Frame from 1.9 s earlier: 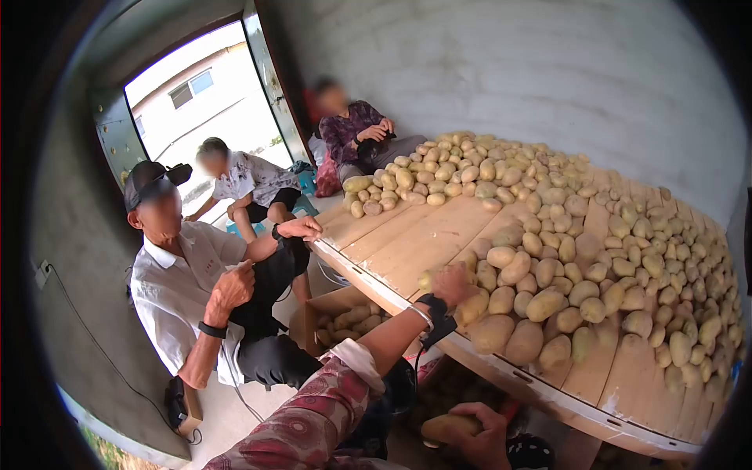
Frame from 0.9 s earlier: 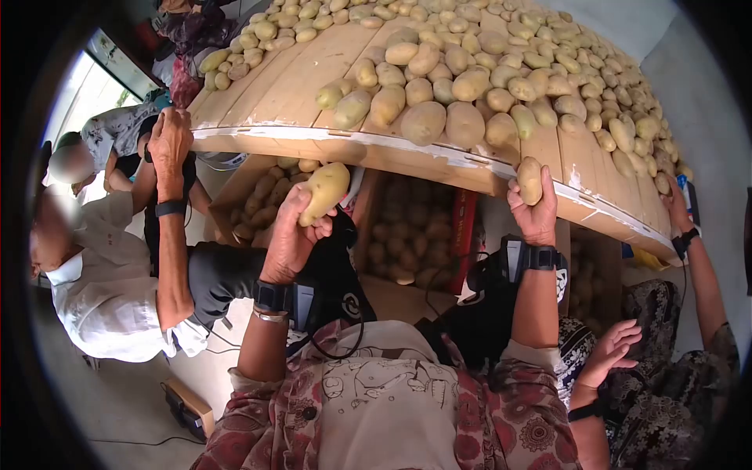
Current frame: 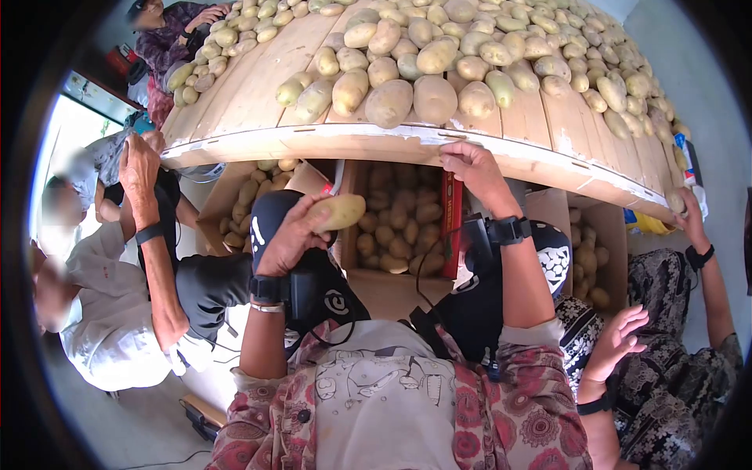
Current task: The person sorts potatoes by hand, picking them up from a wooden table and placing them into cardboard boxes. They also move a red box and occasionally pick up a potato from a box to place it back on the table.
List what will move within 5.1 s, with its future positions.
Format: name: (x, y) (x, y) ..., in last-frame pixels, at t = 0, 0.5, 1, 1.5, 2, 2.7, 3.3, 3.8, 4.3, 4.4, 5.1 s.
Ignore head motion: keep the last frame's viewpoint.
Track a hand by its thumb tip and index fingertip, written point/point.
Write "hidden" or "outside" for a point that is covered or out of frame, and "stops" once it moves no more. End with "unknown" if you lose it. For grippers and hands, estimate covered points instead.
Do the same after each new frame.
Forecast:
long yellow tapered potato: (337, 213) (368, 212) (398, 199) hidden hidden hidden hidden hidden hidden hidden hidden
small oblong potato: hidden hidden hidden hidden hidden hidden hidden hidden (390, 29) (395, 28) (434, 175)
left hand: (329, 209)/(333, 199) (337, 205)/(353, 200) (353, 209)/(360, 195) (291, 172)/(311, 150) (303, 170)/(325, 148) (324, 174)/(345, 150) (322, 175)/(347, 156) (356, 170)/(373, 161) (313, 170)/(335, 157) (312, 171)/(336, 157) (308, 167)/(332, 150)
right hand: (444, 160)/(440, 153) (413, 173)/(391, 204) (395, 186)/(381, 190) (408, 185)/(403, 185) (554, 158)/(546, 157) (508, 141)/(497, 139) (500, 140)/(494, 139) (429, 78)/(431, 70) (378, 34)/(398, 20) (380, 38)/(405, 20) (436, 146)/(423, 143)

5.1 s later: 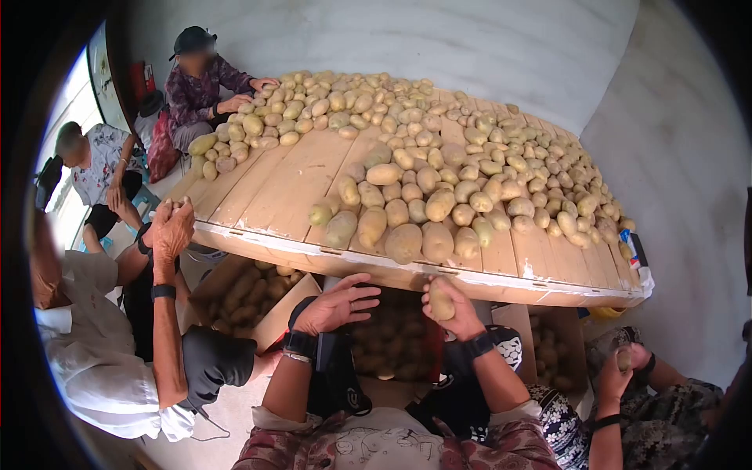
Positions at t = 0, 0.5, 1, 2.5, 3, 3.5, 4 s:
greenish yellow potato: (483, 230) (483, 230) (483, 230) (483, 230) (482, 227) (514, 240) (413, 287)
left hand: (355, 289)/(368, 277) (372, 289)/(385, 278) (333, 281)/(349, 268) (335, 279)/(350, 265) (354, 282)/(366, 271) (359, 283)/(372, 273) (376, 282)/(399, 292)
right hand: (444, 281)/(433, 278) (439, 295)/(428, 287) (445, 294)/(437, 291) (515, 232)/(524, 224) (480, 230)/(498, 223) (535, 234)/(526, 216) (428, 271)/(420, 272)

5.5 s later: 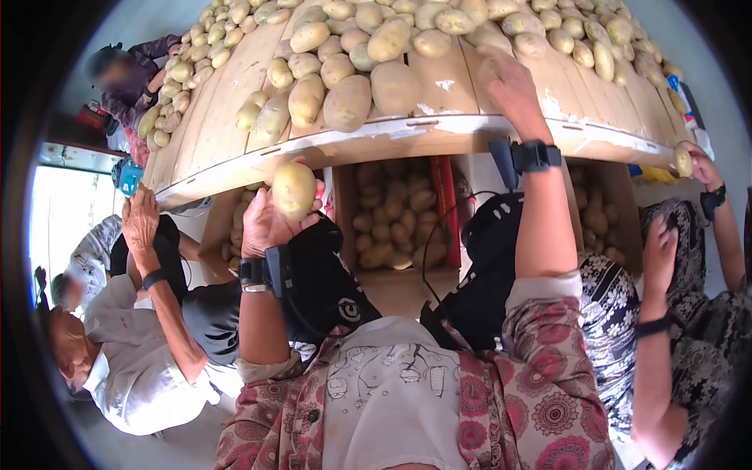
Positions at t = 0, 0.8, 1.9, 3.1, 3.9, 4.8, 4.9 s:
pale blemished oval potato: (489, 73) (555, 86) (312, 207) hidden hidden hidden hidden
elongated yellow potato: (389, 40) (389, 40) (389, 40) (389, 40) (389, 40) (393, 25) (419, 29)
left hand: (258, 186)/(301, 160) (317, 209)/(340, 185) (267, 179)/(324, 181) (236, 202)/(284, 168) (242, 205)/(288, 168) (255, 208)/(292, 177) (252, 208)/(290, 178)
right hand: (479, 65)/(492, 38) (574, 72)/(551, 57) (338, 131)/(322, 122) (343, 266)/(337, 259) (428, 51)/(432, 38) (387, 1)/(391, 5) outside/(400, 12)

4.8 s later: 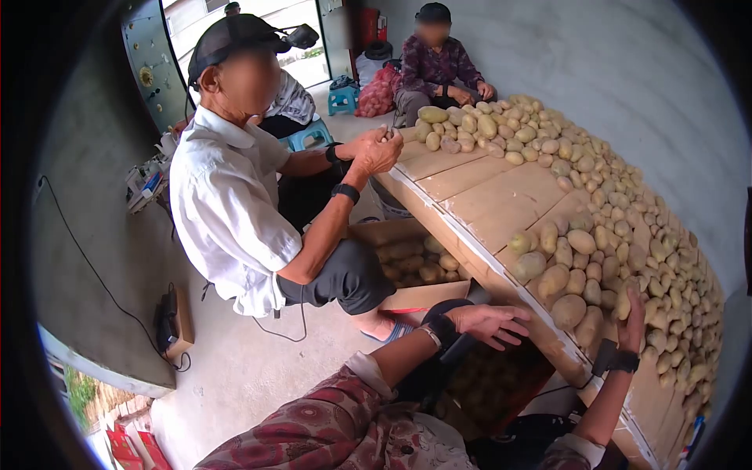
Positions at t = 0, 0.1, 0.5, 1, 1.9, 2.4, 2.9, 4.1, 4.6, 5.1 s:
elongated yellow potato: (624, 301) (636, 328) (555, 366) (517, 333) hidden hidden hidden hidden hidden hidden
large long brown potato: (590, 327) (590, 327) (590, 327) (590, 327) (590, 327) (590, 327) (590, 327) (603, 331) (609, 336) (623, 350)
left hand: (512, 316)/(528, 320) (512, 315)/(529, 320) (524, 329)/(537, 331) (518, 337)/(531, 326) (514, 331)/(528, 326) (505, 313)/(518, 309) (503, 309)/(517, 307) unknown
right hand: (635, 289)/(632, 286) (653, 321)/(638, 310) (582, 365)/(570, 350) (563, 353)/(553, 342) (514, 372)/(536, 350) (520, 373)/(516, 365) (522, 382)/(524, 376) (605, 343)/(614, 331) (605, 353)/(626, 331) (624, 346)/(625, 345)

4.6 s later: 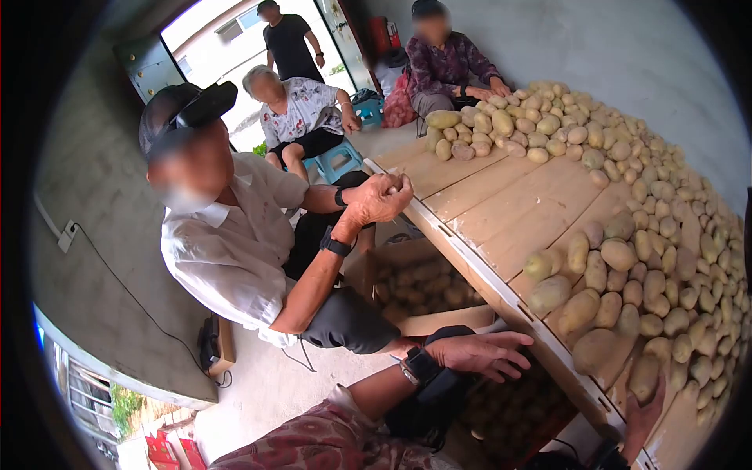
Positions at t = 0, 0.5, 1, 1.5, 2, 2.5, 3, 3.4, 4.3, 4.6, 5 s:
large long brown potato: (644, 376) (654, 400) (654, 389) (652, 398) (641, 383) outside (482, 443) (471, 410) (486, 418) (477, 424) (483, 435)
left hand: (506, 350)/(530, 343) (493, 343)/(521, 335) unknown
right hand: (635, 399)/(663, 372) (652, 402)/(657, 394) (667, 400)/(674, 386) (662, 392)/(675, 375) (630, 393)/(660, 372) outside/(601, 456) (536, 442)/(531, 407) outside (498, 424)/(504, 423) (479, 438)/(481, 440) (560, 396)/(570, 387)

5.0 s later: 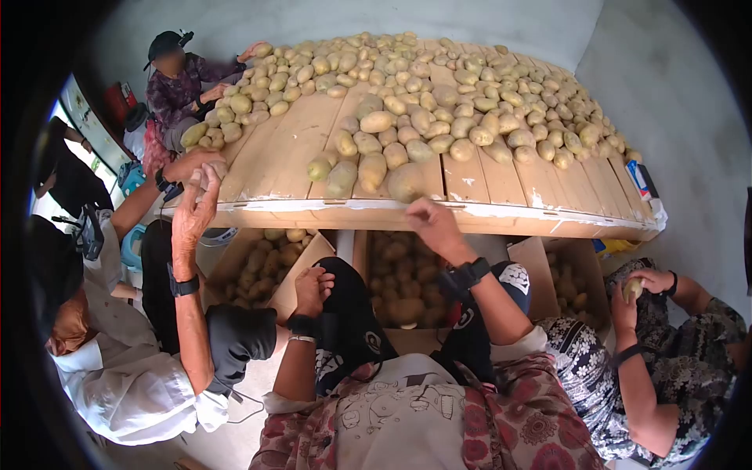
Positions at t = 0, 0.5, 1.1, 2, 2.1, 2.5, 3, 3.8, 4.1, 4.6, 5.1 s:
large plump brown potato: (405, 182) (409, 182) (415, 263) (435, 278) (442, 274) (409, 290) (409, 286) (422, 265) (421, 264) hidden hidden
left hand: (321, 268)/(323, 268) (318, 266)/(322, 268) (360, 248)/(389, 254) (373, 249)/(375, 250) (375, 252)/(378, 253) (405, 272)/(424, 278) (392, 255)/(408, 269) (313, 270)/(310, 270) (311, 267)/(309, 265) (318, 265)/(318, 264) (347, 263)/(346, 261)
right hand: (409, 223)/(411, 214) (397, 195)/(410, 169) (438, 255)/(412, 229) (450, 261)/(421, 269) (458, 258)/(430, 263) (418, 258)/(408, 252) (434, 261)/(412, 255) (424, 260)/(430, 255) (422, 261)/(431, 256) (424, 282)/(428, 271) (405, 253)/(410, 259)

